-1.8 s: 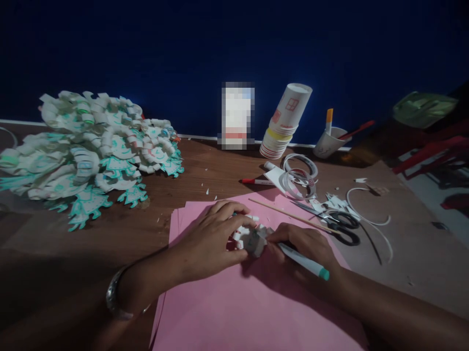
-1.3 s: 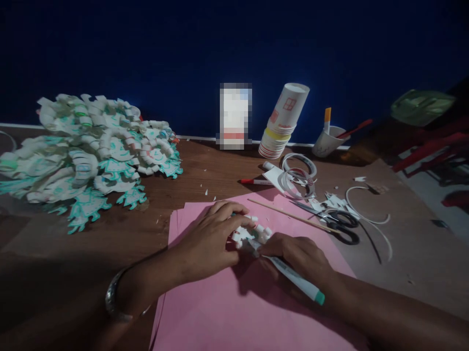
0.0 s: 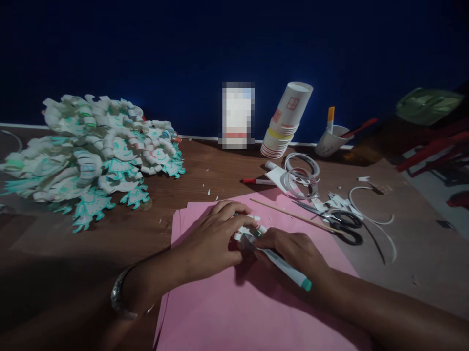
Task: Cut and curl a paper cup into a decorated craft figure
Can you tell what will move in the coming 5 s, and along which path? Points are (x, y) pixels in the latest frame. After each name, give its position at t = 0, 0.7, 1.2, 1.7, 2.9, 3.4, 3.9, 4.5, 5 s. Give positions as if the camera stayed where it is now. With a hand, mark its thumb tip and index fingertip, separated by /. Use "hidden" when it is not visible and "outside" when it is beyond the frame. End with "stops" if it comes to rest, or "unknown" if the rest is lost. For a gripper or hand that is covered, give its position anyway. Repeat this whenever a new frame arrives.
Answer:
white marker with teal end: (281, 264) (285, 268) (283, 267) (281, 262) (282, 259) (284, 260) (291, 268) (288, 273) (286, 266)
right hand: (261, 253)/(254, 250) (261, 256)/(258, 256) (261, 257)/(255, 257) (259, 255)/(253, 253) (260, 251)/(254, 246) (262, 250)/(256, 246) (264, 252)/(261, 254) (264, 257)/(259, 259) (262, 254)/(257, 252)

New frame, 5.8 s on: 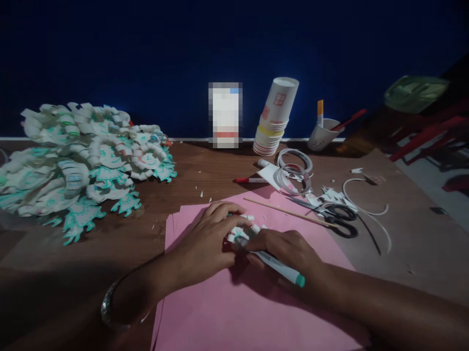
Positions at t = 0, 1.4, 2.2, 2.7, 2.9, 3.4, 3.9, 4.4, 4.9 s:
white marker with teal end: (275, 264) (277, 264) (277, 265) (280, 267) (278, 264) (298, 279) (306, 274) (298, 281) (286, 275)
right hand: (253, 257)/(245, 254) (255, 254)/(249, 253) (254, 260)/(248, 257) (259, 255)/(254, 258) (256, 256)/(251, 255) (265, 262)/(263, 265) (274, 263)/(272, 264) (271, 272)/(267, 272) (265, 269)/(257, 266)

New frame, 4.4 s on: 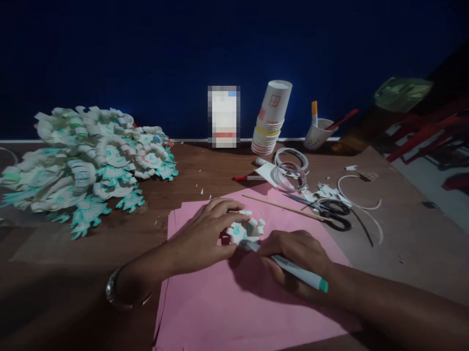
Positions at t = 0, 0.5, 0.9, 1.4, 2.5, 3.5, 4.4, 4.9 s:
white marker with teal end: (292, 268) (281, 263) (274, 262) (278, 263) (296, 266) (297, 264) (299, 264) (289, 249)
right hand: (266, 261)/(263, 261) (261, 258)/(253, 256) (256, 257)/(248, 255) (259, 255)/(251, 254) (270, 252)/(266, 255) (273, 249)/(267, 252) (274, 249)/(270, 252) (272, 244)/(257, 238)

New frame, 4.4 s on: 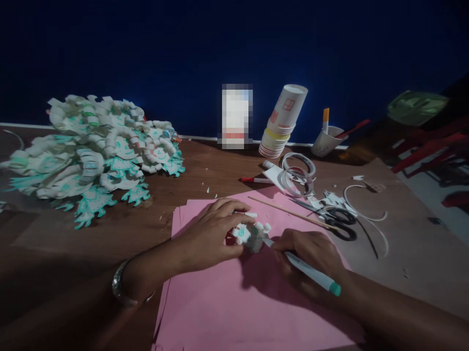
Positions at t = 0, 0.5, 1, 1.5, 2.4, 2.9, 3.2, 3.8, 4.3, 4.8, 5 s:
white marker with teal end: (307, 270) (297, 254) (280, 239) (295, 243) (288, 267) (287, 267) (288, 267) (295, 268) (284, 218) (280, 195) (290, 199)
curled paper cup craft figure: (251, 234) (249, 231) (245, 229) (246, 230) (249, 228) (249, 229) (249, 229) (247, 227) (236, 205) stops
left hand: (236, 245)/(259, 224) (235, 241)/(257, 220) (237, 231)/(257, 218) (237, 244)/(257, 221) (236, 240)/(260, 224) (232, 239)/(260, 223) (232, 240)/(260, 224) (233, 238)/(259, 222) (228, 217)/(246, 196) (234, 225)/(247, 193) (232, 220)/(244, 189)
right hand: (281, 253)/(276, 256) (279, 247)/(266, 240) (270, 241)/(258, 235) (281, 242)/(268, 232) (270, 260)/(266, 260) (270, 260)/(265, 260) (272, 260)/(267, 262) (271, 260)/(268, 260) (283, 218)/(265, 206) (280, 191)/(275, 187) (289, 197)/(276, 189)

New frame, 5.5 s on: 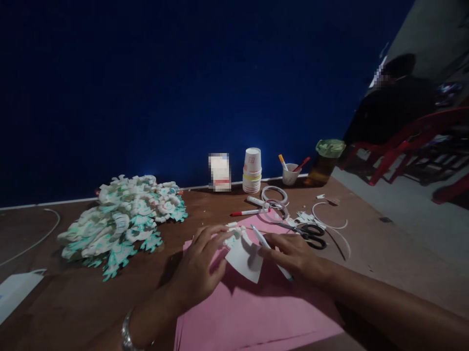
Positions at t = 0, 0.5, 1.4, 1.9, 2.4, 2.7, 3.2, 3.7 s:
white marker with teal end: (272, 253) (273, 279) (274, 266) (273, 267) (274, 267) (275, 268) (278, 268) (271, 271)
flat white paper cup piece: (245, 257) (241, 265) (243, 268) (240, 264) stops
left hand: (220, 254)/(233, 235) (241, 286)/(239, 296) (243, 291)/(246, 294) (246, 287)/(249, 288) (245, 287)/(249, 287) (247, 290)/(246, 286) (246, 288)/(244, 291) (246, 287)/(242, 293)
right hand: (268, 261)/(257, 251) (267, 278)/(255, 278) (256, 263)/(257, 262) (255, 263)/(256, 262) (256, 262)/(256, 263) (256, 263)/(257, 267) (256, 263)/(259, 265) (252, 266)/(255, 267)

